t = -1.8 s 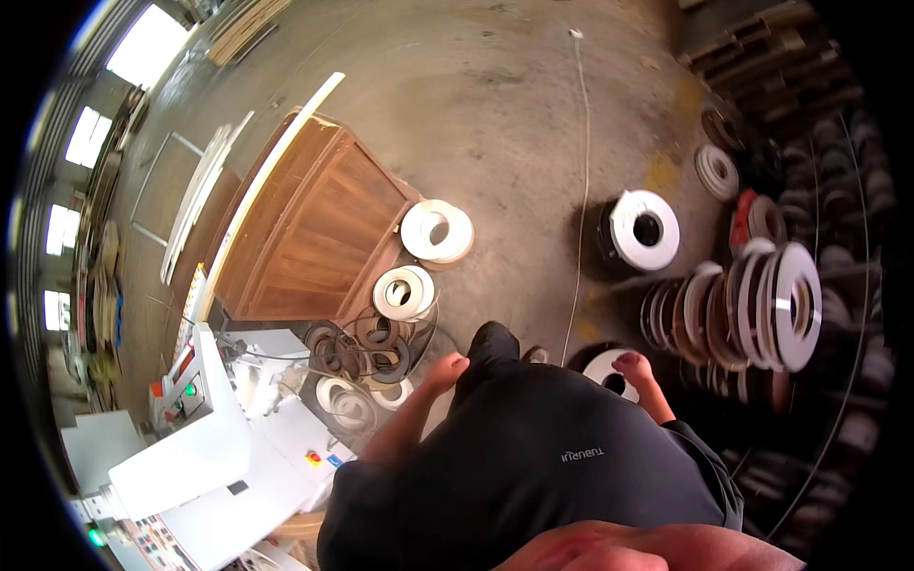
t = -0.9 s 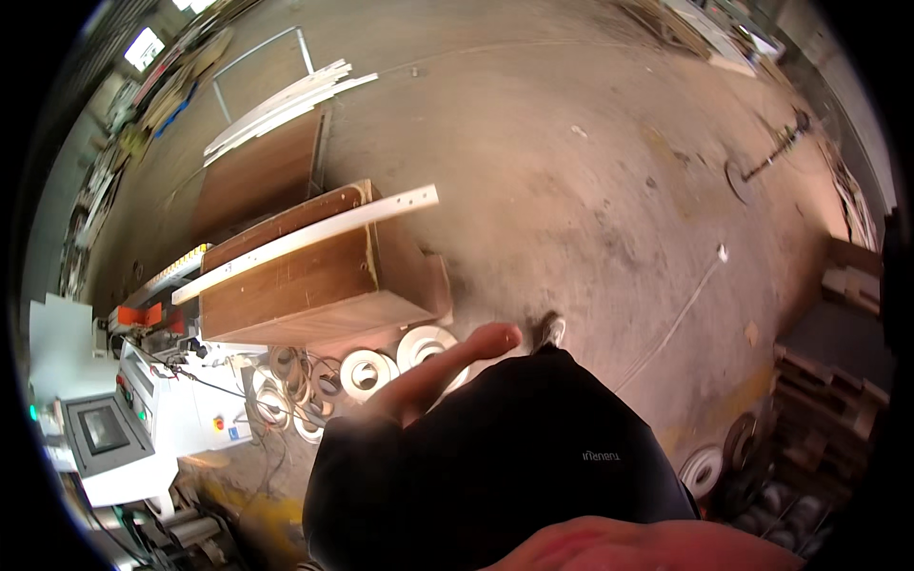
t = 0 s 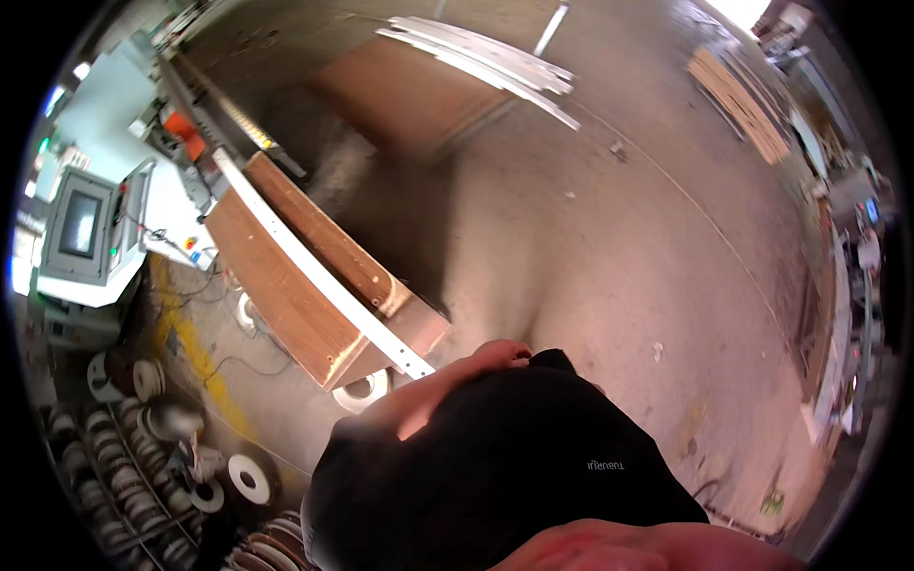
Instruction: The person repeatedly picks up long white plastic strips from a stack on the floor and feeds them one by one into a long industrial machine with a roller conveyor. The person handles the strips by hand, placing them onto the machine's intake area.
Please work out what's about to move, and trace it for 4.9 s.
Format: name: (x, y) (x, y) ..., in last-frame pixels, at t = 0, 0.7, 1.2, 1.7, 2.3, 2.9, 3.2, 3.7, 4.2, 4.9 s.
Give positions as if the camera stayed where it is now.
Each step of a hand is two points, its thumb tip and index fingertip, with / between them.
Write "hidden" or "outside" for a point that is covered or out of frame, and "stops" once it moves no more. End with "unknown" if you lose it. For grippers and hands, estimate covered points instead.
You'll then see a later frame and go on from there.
long white strip: (303, 263) (303, 263) (303, 263) (303, 263) (303, 263) (303, 263) (303, 263) (303, 263) (303, 263) (249, 249)
left hand: (527, 364)/(529, 356) (472, 263)/(473, 267) (396, 203)/(397, 210) (379, 180)/(382, 187) (379, 178)/(370, 174) (327, 120)/(323, 116) (327, 49)/(322, 42) (344, 40)/(340, 32) (343, 40)/(338, 33) (252, 207)/(247, 207)
right hand: (572, 389)/(572, 391) (549, 198)/(548, 203) (448, 153)/(450, 159) (366, 116)/(375, 121) (386, 112)/(386, 111) (368, 115)/(370, 116) (356, 114)/(357, 113) (361, 115)/(361, 115) (368, 120)/(368, 117) (359, 126)/(360, 123)

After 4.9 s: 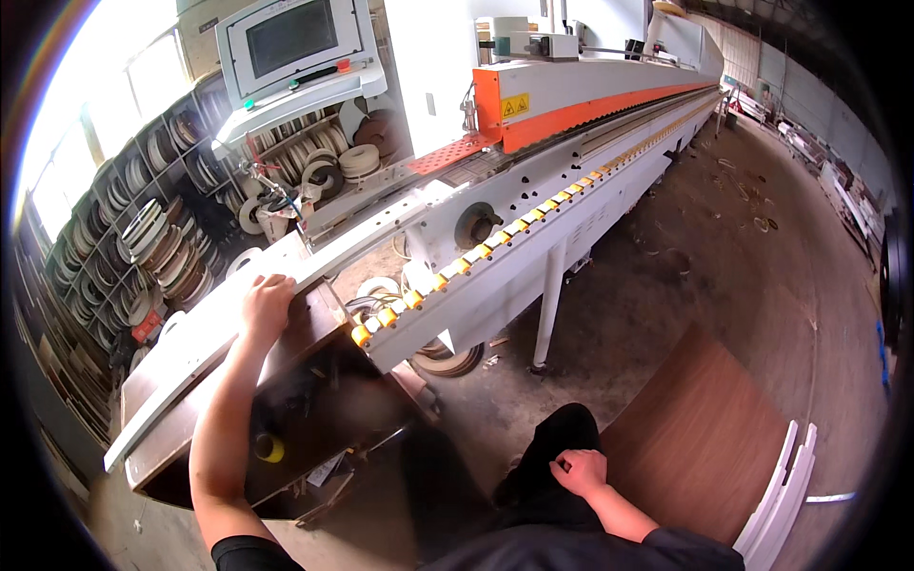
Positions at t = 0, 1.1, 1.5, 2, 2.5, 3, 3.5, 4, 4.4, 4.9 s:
long white strip: (271, 297) (338, 227) (342, 217) (347, 223) (384, 202) (428, 180) (461, 164) hidden hidden hidden
long white strip: (767, 502) (767, 502) (767, 502) (767, 502) (767, 502) (767, 502) (767, 502) (767, 502) (767, 502) outside
left hand: (286, 297)/(292, 287) (402, 197)/(399, 197) (361, 222)/(341, 200) (343, 239)/(306, 221) (343, 237)/(311, 218) (337, 237)/(309, 221) (335, 237)/(309, 223) (319, 231)/(312, 230) (309, 243)/(312, 222) (359, 259)/(359, 252)
right hand: (554, 463)/(561, 463) (539, 448)/(550, 454) (549, 437)/(557, 441) (559, 436)/(567, 442) (571, 438)/(578, 443) (569, 437)/(577, 442) (569, 438)/(576, 443) (558, 438)/(566, 443) (629, 465)/(633, 464) outside

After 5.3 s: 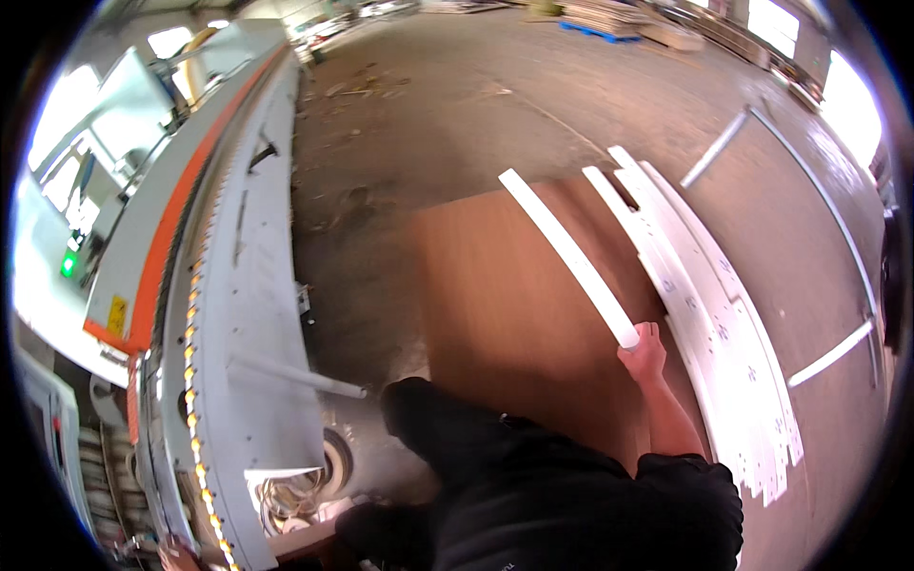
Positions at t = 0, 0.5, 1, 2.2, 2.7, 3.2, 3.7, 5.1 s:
long white strip: (623, 328) (314, 449) (216, 536) (178, 547) (168, 537) (157, 505) (155, 490) (141, 444)
left hand: (173, 542)/(170, 539) (325, 504)/(316, 486) (266, 558)/(251, 553) (179, 510)/(159, 509) (173, 508)/(154, 509) (161, 461)/(149, 467) (167, 481)/(151, 484) (176, 513)/(159, 521)
right hand: (624, 348)/(638, 332) (428, 409)/(419, 378) (343, 486)/(315, 476) (422, 435)/(411, 424) (415, 438)/(405, 427) (412, 435)/(405, 425) (415, 428)/(407, 418) (414, 424)/(409, 418)

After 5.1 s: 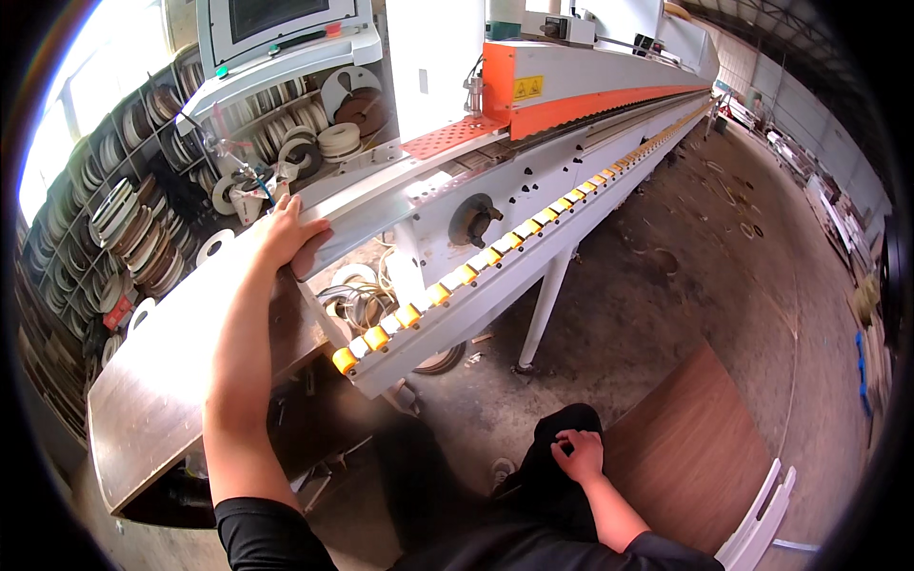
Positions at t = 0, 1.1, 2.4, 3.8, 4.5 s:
long white strip: (745, 531) (745, 531) (682, 530) (570, 534) (479, 436)
left hand: (326, 222)/(295, 197) (284, 197)/(278, 183) (272, 222)/(269, 208) (487, 460)/(511, 429) (362, 406)/(378, 360)
right hand: (554, 445)/(560, 438) (663, 544)/(677, 543) (657, 539)/(674, 536) (571, 466)/(580, 455) (515, 350)/(511, 321)

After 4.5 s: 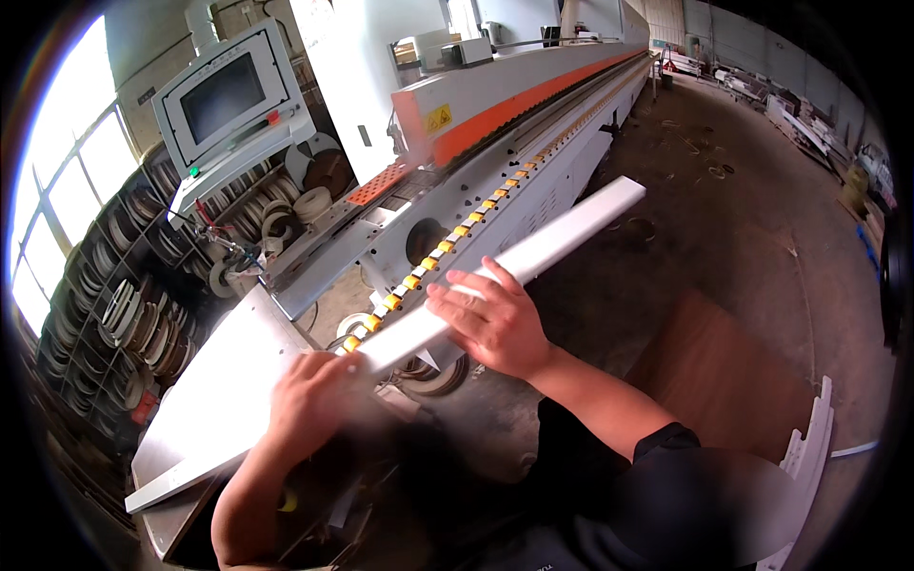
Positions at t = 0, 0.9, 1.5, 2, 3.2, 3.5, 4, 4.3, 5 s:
long white strip: (374, 357) (270, 300) (273, 285) (293, 271) (291, 279) (298, 271) (329, 241) (344, 228) (380, 202)
left hand: (350, 401)/(351, 359) (315, 267)/(296, 249) (319, 255)/(298, 243) (345, 232)/(324, 220) (291, 285)/(267, 274) (284, 286)/(267, 274) (283, 286)/(267, 273) (285, 286)/(266, 273) (293, 285)/(268, 273)
right hand: (455, 329)/(436, 303) (553, 423)/(562, 394) (548, 420)/(556, 399) (553, 415)/(560, 396) (565, 411)/(568, 396) (564, 411)/(567, 395) unknown

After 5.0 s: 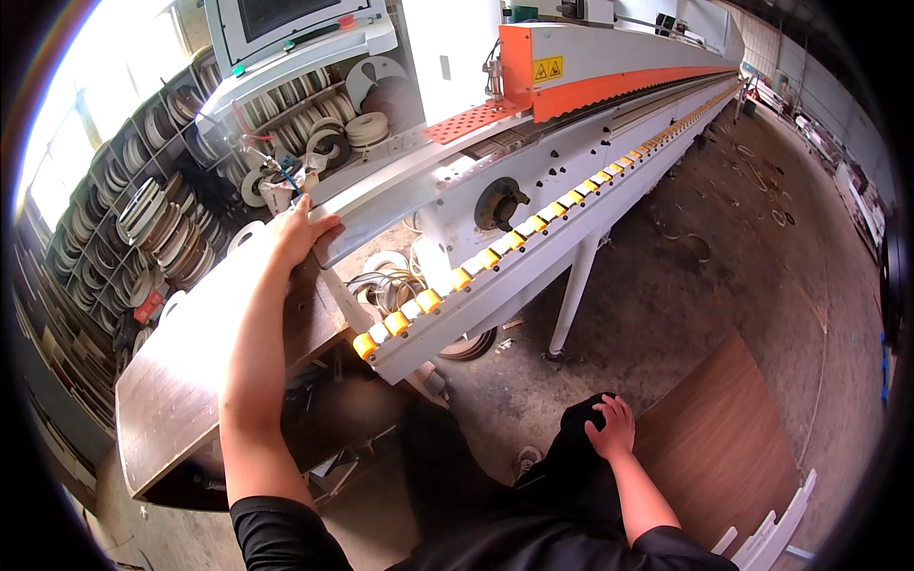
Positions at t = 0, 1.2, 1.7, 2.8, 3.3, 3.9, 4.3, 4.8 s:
shorter white strip: (723, 542) (723, 542) outside (598, 433) (275, 281) (332, 216) (334, 203) (370, 181)
left hand: (333, 217)/(305, 196) (287, 206)/(287, 191) (293, 217)/(300, 191) (442, 395)/(450, 383) (249, 299)/(249, 281) (346, 221)/(344, 212) (345, 201)/(341, 200) (394, 174)/(391, 171)
right hand: (588, 424)/(596, 408) (662, 519)/(681, 514) outside (582, 454)/(611, 432) (573, 457)/(584, 441) (573, 447)/(579, 436) stops

